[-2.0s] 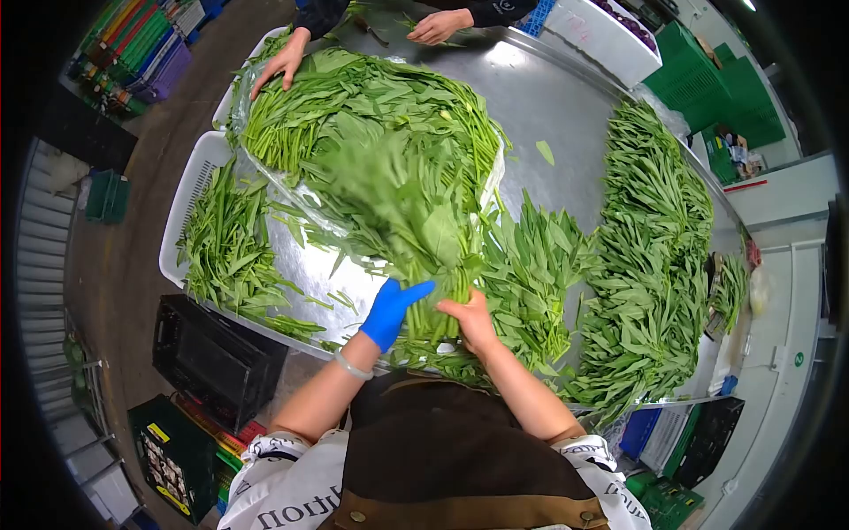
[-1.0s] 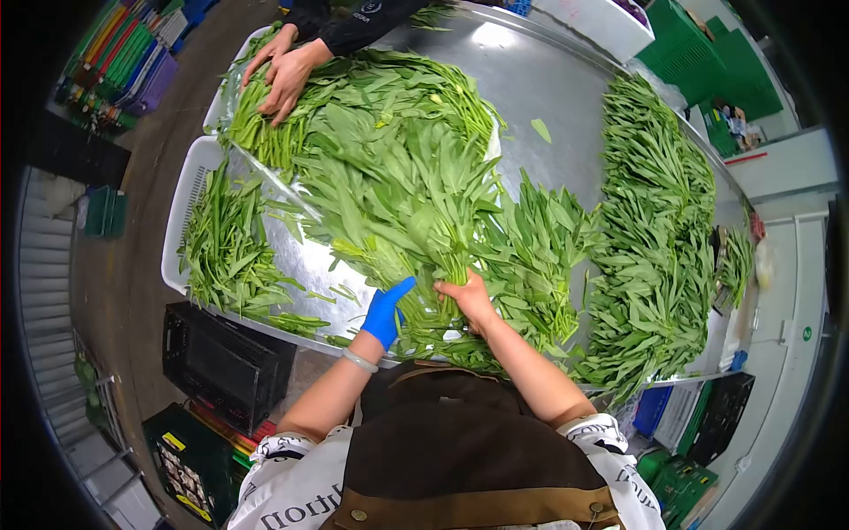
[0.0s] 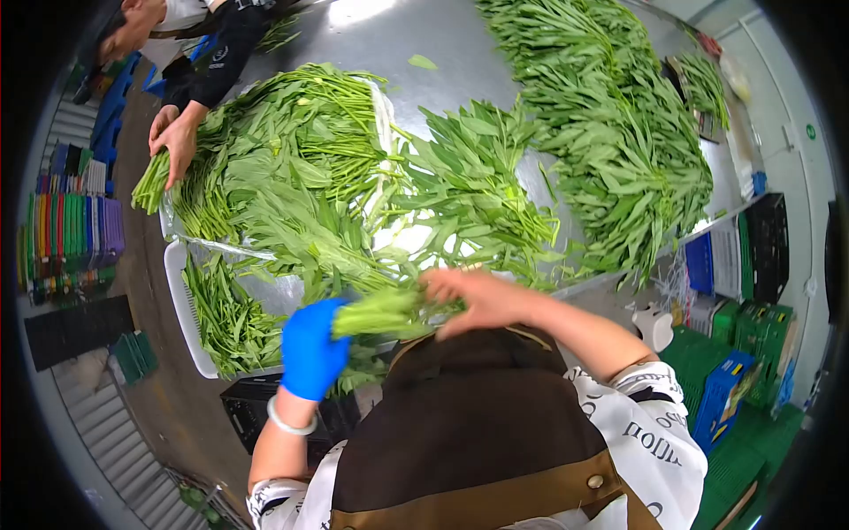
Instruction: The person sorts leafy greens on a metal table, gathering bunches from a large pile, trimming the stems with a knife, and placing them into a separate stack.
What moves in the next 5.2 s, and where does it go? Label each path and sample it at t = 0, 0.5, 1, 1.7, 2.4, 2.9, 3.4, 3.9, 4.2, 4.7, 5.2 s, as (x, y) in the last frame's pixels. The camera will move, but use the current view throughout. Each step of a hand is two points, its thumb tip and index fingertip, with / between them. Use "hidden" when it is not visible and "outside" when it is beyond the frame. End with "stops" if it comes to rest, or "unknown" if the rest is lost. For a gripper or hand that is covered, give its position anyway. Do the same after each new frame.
bunch of leafy greens: (378, 321) (363, 328) (378, 326) (377, 332) (411, 278) (445, 229) (465, 220) (461, 237) (476, 258) (469, 280) (461, 272)
knife with wooden handle: (434, 282) (433, 286) (432, 291) (459, 269) hidden hidden (493, 275) hidden hidden hidden hidden
left hand: (342, 331)/(345, 304) (369, 309)/(370, 292) (387, 298)/(392, 285) (383, 295)/(388, 275) (379, 229)/(364, 213) (408, 249)/(405, 239) (350, 232)/(344, 203) (395, 237)/(390, 194) (324, 213)/(325, 197) (349, 205)/(347, 182) (361, 202)/(373, 199)
right hand: (442, 334)/(423, 282) (486, 284)/(479, 278) (462, 298)/(459, 286) (487, 297)/(479, 284) (446, 339)/(428, 268) (499, 259)/(477, 213) (542, 254)/(511, 201) (534, 272)/(495, 229) (549, 284)/(508, 245) (544, 291)/(499, 270) (534, 287)/(495, 267)

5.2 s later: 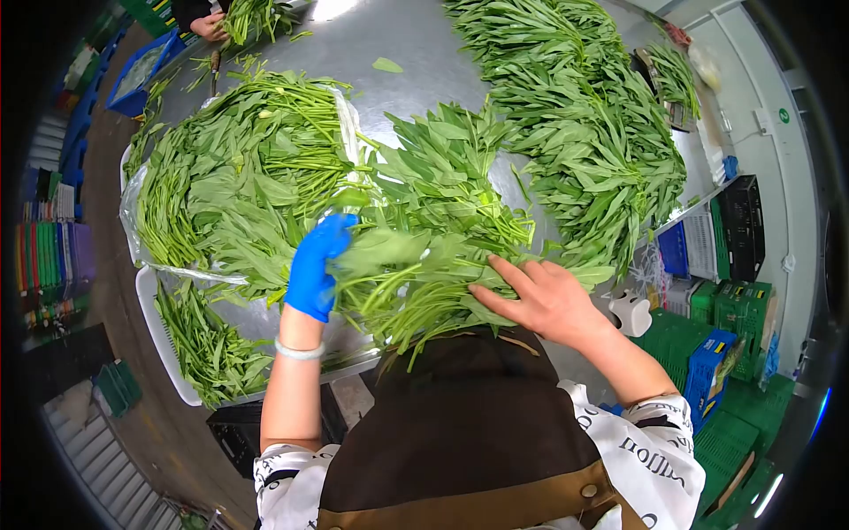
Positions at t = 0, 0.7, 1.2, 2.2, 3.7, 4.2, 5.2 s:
bunch of leafy greens: (444, 291) (473, 285) (476, 269) (474, 275) (405, 260) (412, 277) (500, 189)
left hand: (333, 222)/(345, 218) (417, 267)/(425, 241) (423, 255)/(416, 232) (327, 196)/(341, 188) (398, 240)/(408, 200) (396, 254)/(409, 223) (374, 230)/(361, 211)
right hand: (520, 300)/(479, 285) (522, 298)/(506, 249) (514, 317)/(491, 273) (516, 315)/(492, 280) (449, 294)/(455, 237) (508, 200)/(503, 195) (536, 227)/(516, 215)

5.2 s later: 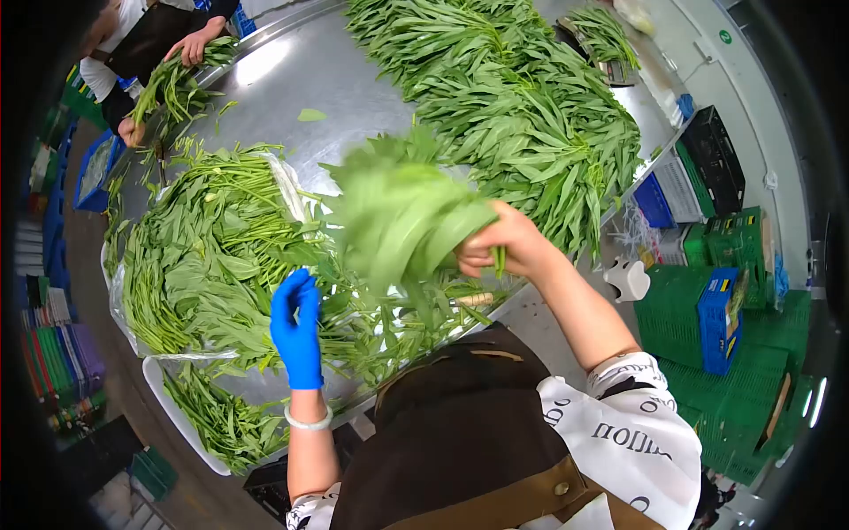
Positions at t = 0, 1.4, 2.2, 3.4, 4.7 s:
bunch of leafy greens: (418, 223) (360, 277) (465, 121) hidden hidden
bunch of leafy greens: (259, 315) (259, 315) (259, 315) (285, 324) (284, 385)
left hand: (318, 291)/(304, 275) (224, 290)/(215, 271) (282, 281)/(277, 281) (293, 343)/(297, 329) (258, 409)/(238, 381)
right hand: (463, 251)/(443, 242) (444, 276)/(429, 266) (534, 105)/(518, 86) (331, 359)/(305, 315) (285, 352)/(288, 342)

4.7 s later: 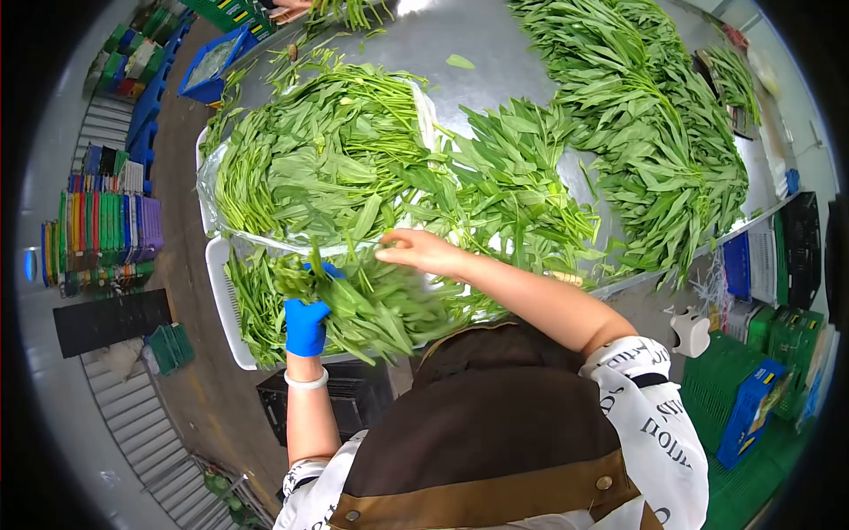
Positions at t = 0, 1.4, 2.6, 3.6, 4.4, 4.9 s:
bunch of leafy greens: (352, 298) (397, 289) (436, 290) (450, 278) (479, 245) (495, 269)
knife with wooden handle: (550, 276) (537, 261) (473, 248) (608, 223) stops
left hand: (333, 296)/(323, 265) (406, 261)/(413, 252) (451, 271)/(458, 259) (400, 235)/(396, 213) (381, 239)/(380, 228) (359, 219)/(357, 207)
right hand: (382, 254)/(385, 249) (561, 283)/(555, 263) (490, 262)/(487, 246) (479, 339)/(458, 262) (548, 276)/(523, 219) (568, 288)/(539, 234)

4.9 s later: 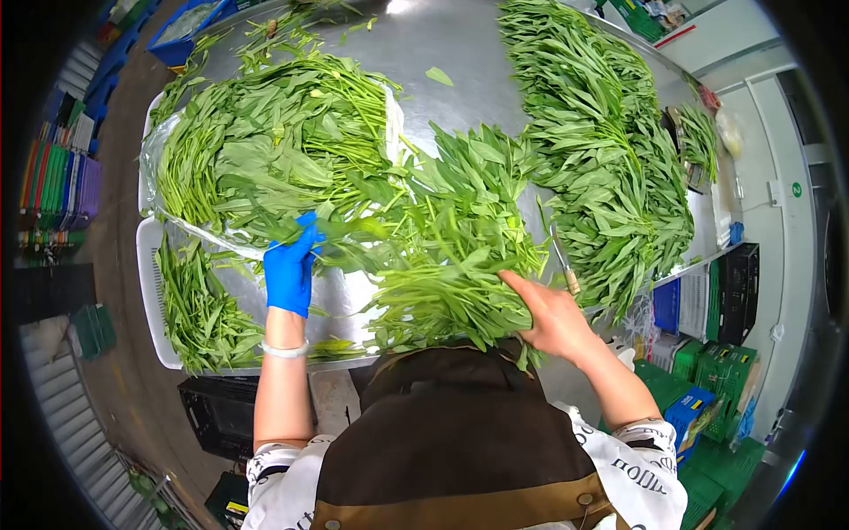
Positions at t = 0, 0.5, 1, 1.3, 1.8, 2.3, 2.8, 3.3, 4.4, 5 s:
bunch of leafy greens: (451, 298) (450, 301) (460, 287) (462, 293) (465, 291) (466, 298) (483, 287) (495, 276) (503, 282) (525, 296)
left hand: (315, 230)/(314, 215) (365, 252)/(366, 235) (388, 265)/(395, 254) (382, 274)/(388, 257) (404, 265)/(405, 264) (433, 292)/(436, 274) (397, 270)/(406, 241) (386, 242)/(378, 228) (340, 194)/(351, 199) (366, 226)/(368, 219)
right hand: (526, 325)/(507, 272) (521, 335)/(501, 276) (517, 329)/(510, 270) (511, 332)/(510, 272) (513, 333)/(507, 277) (505, 338)/(499, 282) (517, 337)/(499, 291) (517, 323)/(500, 294) (526, 331)/(508, 299) (536, 336)/(514, 307)

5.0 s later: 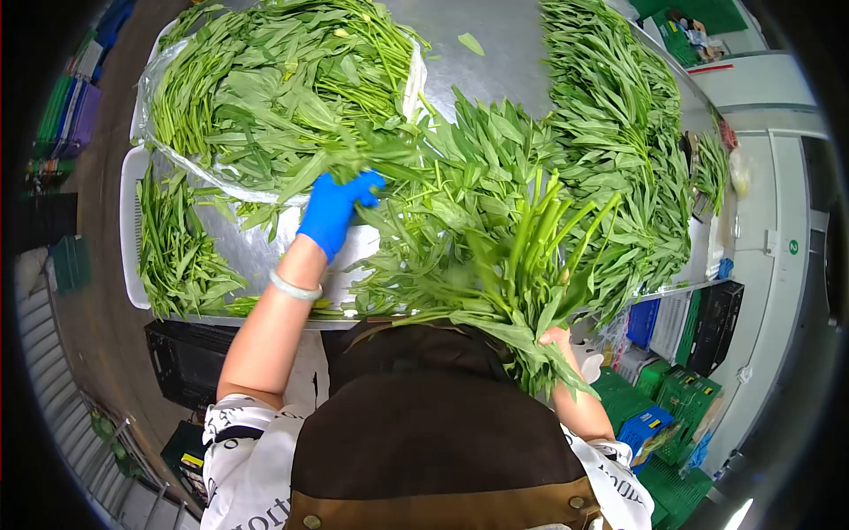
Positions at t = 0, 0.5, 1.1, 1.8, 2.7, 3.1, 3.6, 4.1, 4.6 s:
bunch of leafy greens: (524, 285) (521, 286) (545, 268) (455, 265) (431, 241) (384, 220) (371, 161) (427, 200) (424, 211)
left hand: (371, 179)/(374, 173) (463, 204)/(457, 188) (358, 251)/(343, 232) (418, 254)/(434, 225) (445, 229)/(449, 205) (377, 198)/(388, 180) (424, 256)/(454, 239) (389, 272)/(394, 257) (434, 271)/(439, 256)
right hand: (530, 329)/(510, 293) (533, 335)/(514, 301) (541, 316)/(520, 284) (472, 313)/(467, 258) (568, 229)/(543, 272) (512, 244)/(526, 210) (446, 273)/(435, 263) (426, 268)/(424, 270) (437, 263)/(459, 249)

